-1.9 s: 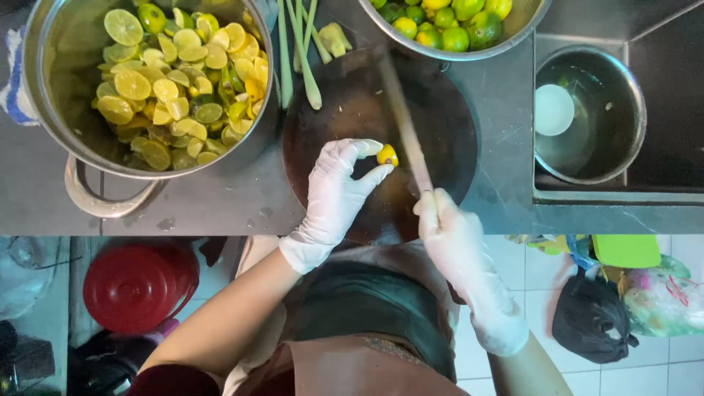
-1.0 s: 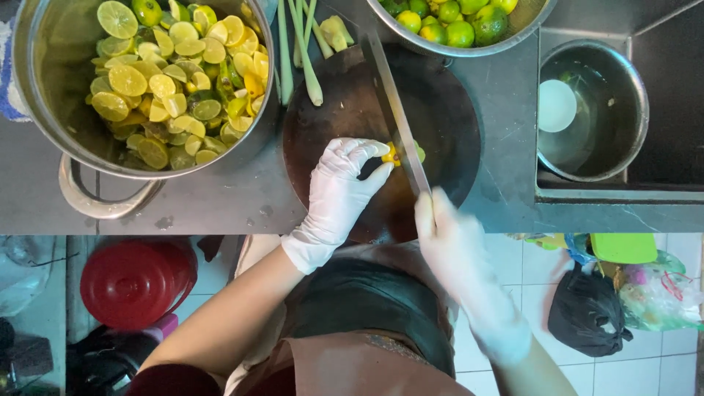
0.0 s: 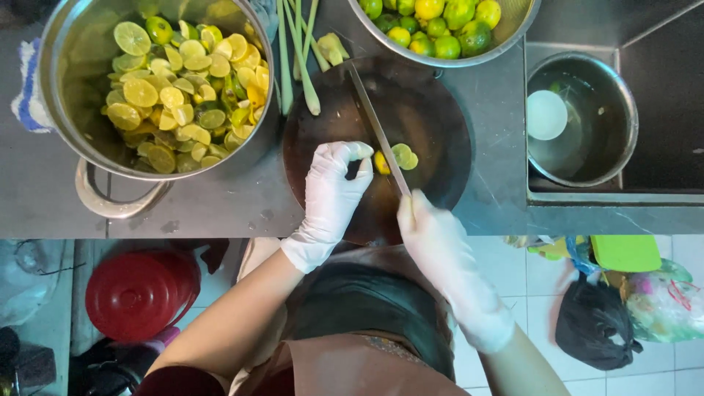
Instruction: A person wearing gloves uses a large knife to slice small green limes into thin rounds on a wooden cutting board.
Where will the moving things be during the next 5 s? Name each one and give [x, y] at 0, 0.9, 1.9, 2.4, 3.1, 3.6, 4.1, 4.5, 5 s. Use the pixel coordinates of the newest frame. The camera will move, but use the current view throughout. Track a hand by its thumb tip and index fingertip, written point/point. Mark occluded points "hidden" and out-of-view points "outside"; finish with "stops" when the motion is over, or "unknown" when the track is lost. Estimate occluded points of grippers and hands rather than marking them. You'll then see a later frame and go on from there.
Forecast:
large knife with wooden handle: [386, 150] [464, 162] [392, 175] [404, 165] [419, 187] [404, 182] [406, 184] [400, 166] [399, 172]
small yellow lime: hidden hidden hidden outside [377, 168] [379, 165] [377, 166] [370, 161] [372, 162]
left hand: [369, 165]/[370, 154] [393, 117]/[390, 120] outside [473, 33]/outside [380, 184]/[375, 160] [377, 180]/[375, 159] [378, 177]/[375, 161] [374, 173]/[366, 152] [375, 177]/[368, 158]
right hand: [397, 204]/[406, 200] [468, 223]/[441, 243] [406, 213]/[391, 228] [418, 202]/[405, 226] [427, 246]/[427, 245] [420, 252]/[425, 236] [425, 252]/[433, 247] [411, 220]/[414, 224] [406, 235]/[415, 241]

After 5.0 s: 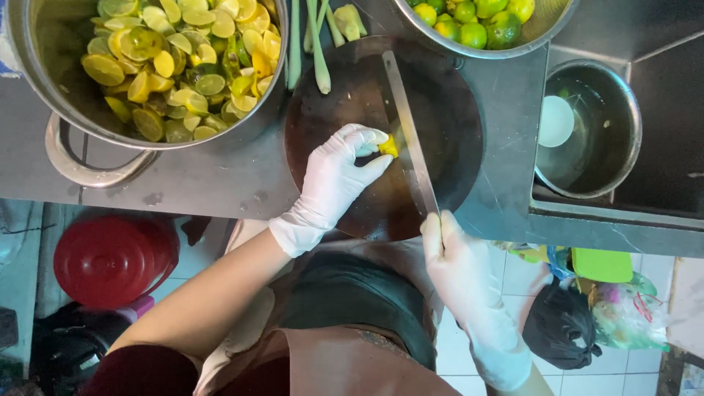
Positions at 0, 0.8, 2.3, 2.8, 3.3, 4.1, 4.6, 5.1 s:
large knife with wooden handle: [416, 158] [398, 141] [391, 170] [453, 200] [385, 206] [396, 179] [394, 175] [394, 173]
small yellow lime: [388, 145] [388, 150] [364, 143] [386, 162] hidden hidden hidden hidden
left hand: [389, 161]/[384, 140] [388, 162]/[385, 145] [361, 158]/[363, 148] [405, 167]/[393, 122] [389, 84]/[368, 36] [172, 75]/[176, 30] outside outside
right hand: [416, 225]/[424, 232] [402, 200]/[409, 205] [401, 233]/[412, 229] [459, 238]/[436, 260] [400, 240]/[377, 268] [413, 232]/[388, 254] [410, 221]/[390, 245] [411, 220]/[395, 242]

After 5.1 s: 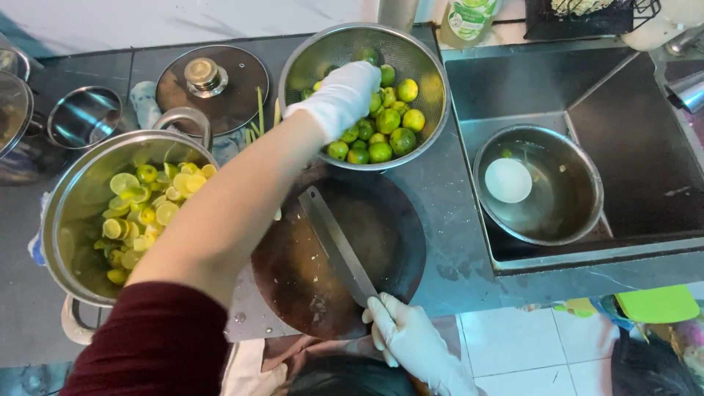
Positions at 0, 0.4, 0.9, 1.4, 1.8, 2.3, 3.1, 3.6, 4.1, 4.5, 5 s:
large knife with wooden handle: [347, 262] [365, 262] [382, 264] [362, 227] [370, 248] [381, 259] [374, 254] [370, 238] [373, 243] [370, 250] [364, 229]
small green lime: hidden [345, 188] [348, 243] [347, 242] [346, 240] [346, 241] [342, 240] stops
left hand: [365, 85]/[365, 96] [343, 213]/[344, 168] [350, 258]/[338, 231] [349, 255]/[341, 231] [350, 254]/[341, 230] [348, 257]/[338, 233] [347, 253]/[336, 231] stops
right hand: [371, 300]/[361, 326] [383, 301]/[373, 325] [404, 331]/[413, 330] [374, 280]/[386, 286] [385, 302]/[394, 311] [412, 324]/[417, 326] [405, 323]/[405, 314] [390, 290]/[389, 303] [396, 306]/[403, 320] [394, 321]/[400, 312] [387, 286]/[385, 297]

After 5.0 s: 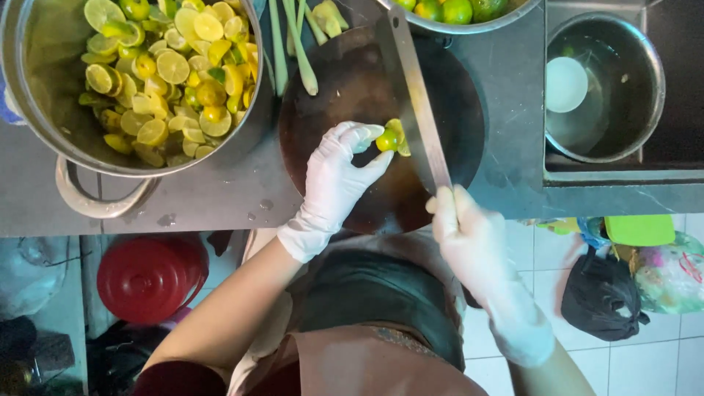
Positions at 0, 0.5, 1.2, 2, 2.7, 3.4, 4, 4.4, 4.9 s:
large knife with wooden handle: [425, 126] [412, 134] [396, 125] [419, 134] [420, 172] [402, 188] [393, 163] [394, 178] [369, 152]
small green lime: [387, 140] [388, 141] [385, 141] [389, 139] [379, 139] [368, 157] [366, 158] [368, 159] [357, 153]
left hand: [390, 153]/[381, 130] [390, 156]/[381, 131] [385, 154]/[380, 133] [391, 156]/[383, 134] [383, 155]/[378, 123] [364, 171]/[363, 149] [366, 176]/[359, 159] [363, 174]/[358, 158] [360, 171]/[358, 163]
right hand: [445, 196]/[435, 207] [419, 189]/[419, 200] [408, 190]/[417, 202] [431, 203]/[422, 214] [438, 239]/[432, 245] [425, 258]/[434, 248] [410, 231]/[419, 231] [421, 244]/[431, 239] [392, 210]/[405, 207]

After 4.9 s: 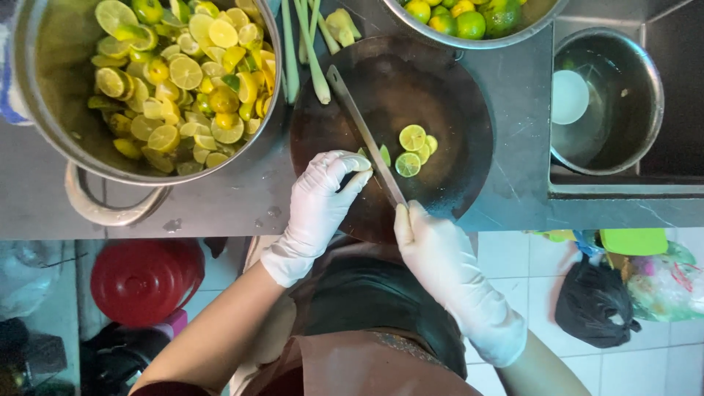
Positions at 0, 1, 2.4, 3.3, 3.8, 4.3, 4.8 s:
large knife with wooden handle: [375, 156] [396, 215] [397, 159] [406, 161] [433, 191] [437, 183] [441, 178]
round yellow-green lime: hidden hidden hidden hidden [447, 130] [397, 160] [401, 155]
left hand: [367, 175]/[365, 167] [387, 125]/[407, 97] outside outside [442, 158]/[449, 103] [404, 177]/[402, 144] [399, 176]/[396, 139]
right hand: [398, 214]/[410, 212] [408, 234]/[390, 269] [426, 201]/[407, 233] [429, 195]/[408, 229] [444, 222]/[423, 240] [439, 235]/[435, 275] [454, 240]/[439, 238]

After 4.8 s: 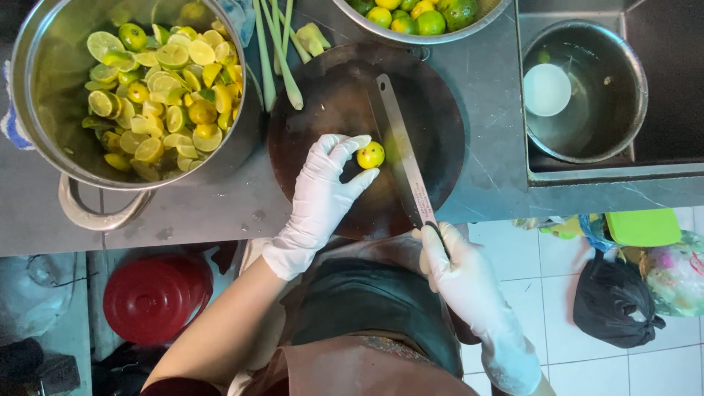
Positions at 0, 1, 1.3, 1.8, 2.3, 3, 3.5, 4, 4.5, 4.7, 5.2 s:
large knife with wooden handle: [409, 174] [421, 171] [414, 174] [406, 179] [410, 178] [410, 181] [387, 144] [376, 135] [410, 159] [409, 161] [408, 179]
left hand: [371, 176]/[365, 141] [377, 171]/[369, 142] [375, 175]/[370, 143] [371, 172]/[361, 139] [366, 168]/[359, 132] [367, 168]/[357, 141] [367, 166]/[355, 140] [368, 167]/[356, 142] [358, 180]/[351, 146] [358, 180]/[352, 148] [368, 180]/[358, 148]
right hand: [424, 233]/[413, 233] [440, 233]/[429, 240] [434, 237]/[425, 239] [426, 242]/[421, 241] [429, 242]/[421, 243] [435, 252]/[430, 255] [401, 209]/[407, 210] [387, 189]/[396, 196] [418, 219]/[414, 235] [420, 228]/[420, 229] [429, 243]/[432, 242]

